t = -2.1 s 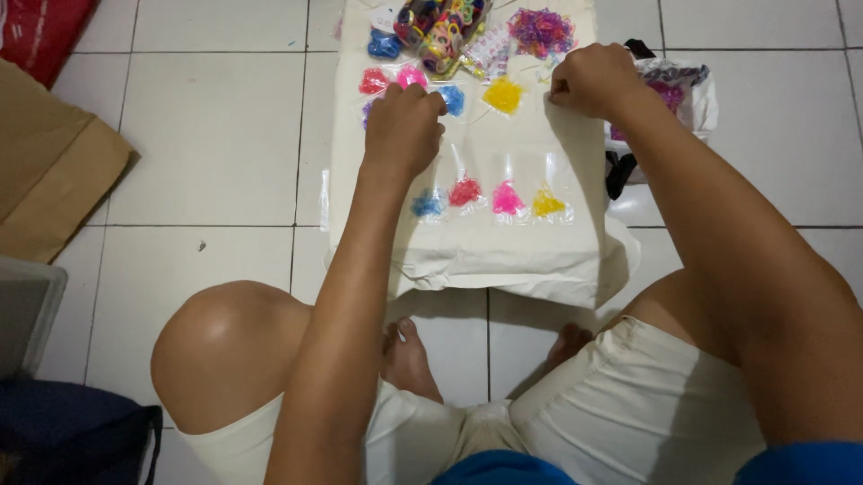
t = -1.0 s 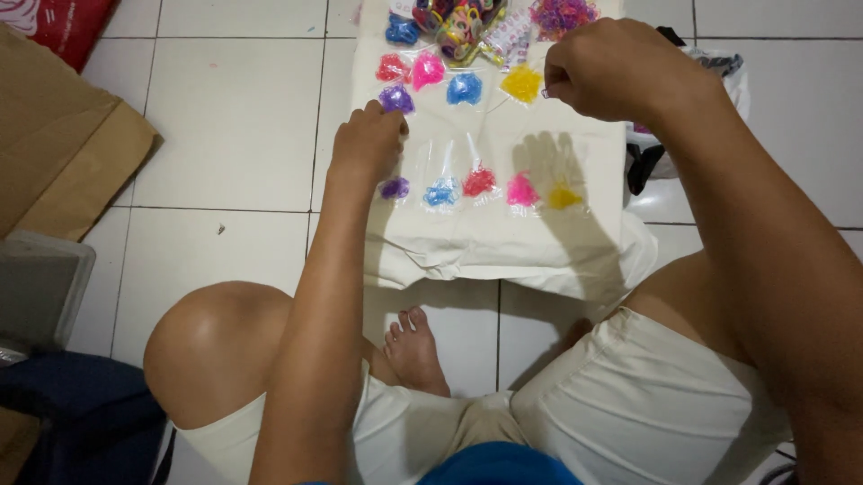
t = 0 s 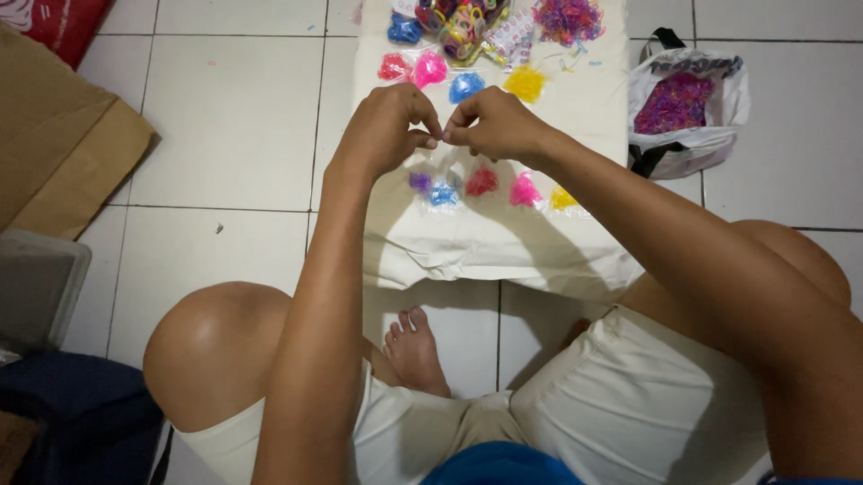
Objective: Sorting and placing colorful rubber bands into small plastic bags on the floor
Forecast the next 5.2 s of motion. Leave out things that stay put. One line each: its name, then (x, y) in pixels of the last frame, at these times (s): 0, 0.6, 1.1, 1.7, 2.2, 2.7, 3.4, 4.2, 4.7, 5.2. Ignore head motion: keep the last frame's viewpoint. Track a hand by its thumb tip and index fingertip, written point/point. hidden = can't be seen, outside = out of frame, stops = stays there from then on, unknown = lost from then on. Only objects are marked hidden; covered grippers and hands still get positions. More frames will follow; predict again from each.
single light blue rubber band: hidden hidden hidden hidden hidden hidden hidden (575, 82) (578, 96) (608, 86)
left hand: (433, 147)/(438, 139) (435, 141)/(441, 135) (411, 123)/(422, 124) (481, 121)/(480, 103) (544, 162)/(548, 130) (539, 164)/(537, 145) (528, 158)/(522, 149) (535, 151)/(534, 149) (506, 148)/(502, 120) (428, 158)/(445, 127)
right hand: (445, 136)/(449, 145) (449, 135)/(451, 138) (500, 84)/(474, 82) (607, 64)/(607, 67) (574, 50)/(587, 50) (575, 55)/(583, 54) (600, 77)/(576, 68) (594, 77)/(588, 75) (596, 92)/(592, 101) (634, 79)/(625, 87)

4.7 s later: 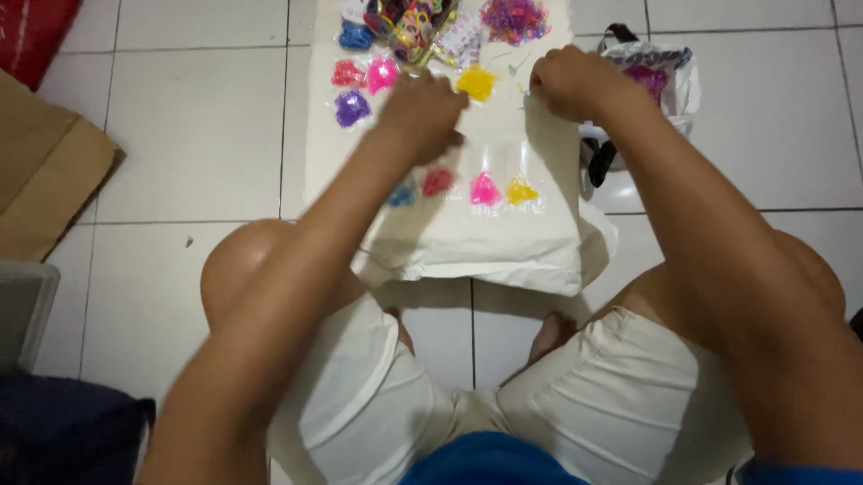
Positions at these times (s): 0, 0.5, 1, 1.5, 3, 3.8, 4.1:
small clear bag of red rubber bands: (437, 179) (437, 179) (437, 179) (437, 179) hidden (464, 157) (465, 155)
small clear bag of light blue rubber bands: (402, 194) (402, 194) (402, 194) (402, 194) (412, 190) (417, 184) (417, 184)
single light blue rubber band: (530, 90) (549, 78) (517, 90) (492, 110) hidden (431, 139) hidden
left hand: (463, 144)/(457, 116) (390, 158)/(405, 126) (402, 178)/(398, 151) (387, 185)/(398, 153) (401, 187)/(411, 152) (415, 167)/(415, 152) (418, 169)/(413, 148)
right hand: (546, 86)/(545, 95) (570, 71)/(566, 79) (549, 87)/(558, 92) (516, 108)/(523, 116) (450, 156)/(458, 153) (440, 136)/(443, 145) (443, 135)/(447, 143)

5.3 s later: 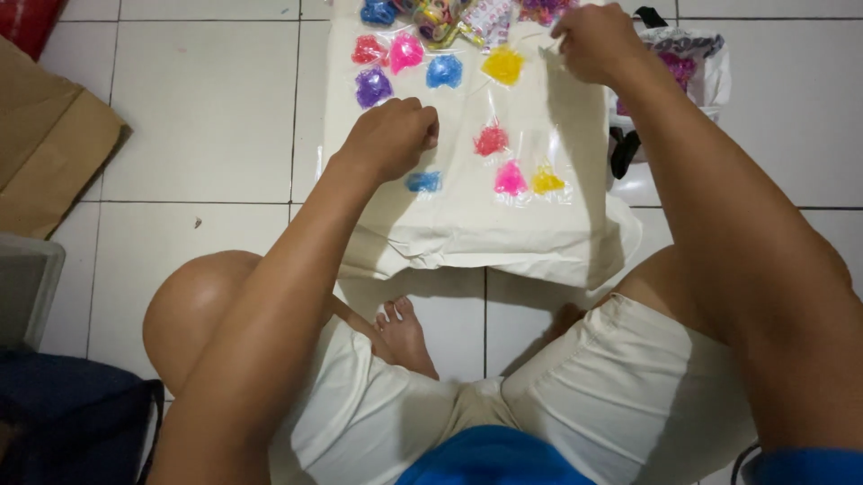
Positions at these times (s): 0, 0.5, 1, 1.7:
right hand: (566, 45)/(553, 38) (554, 51)/(549, 51) (556, 68)/(550, 60) (557, 66)/(552, 60)

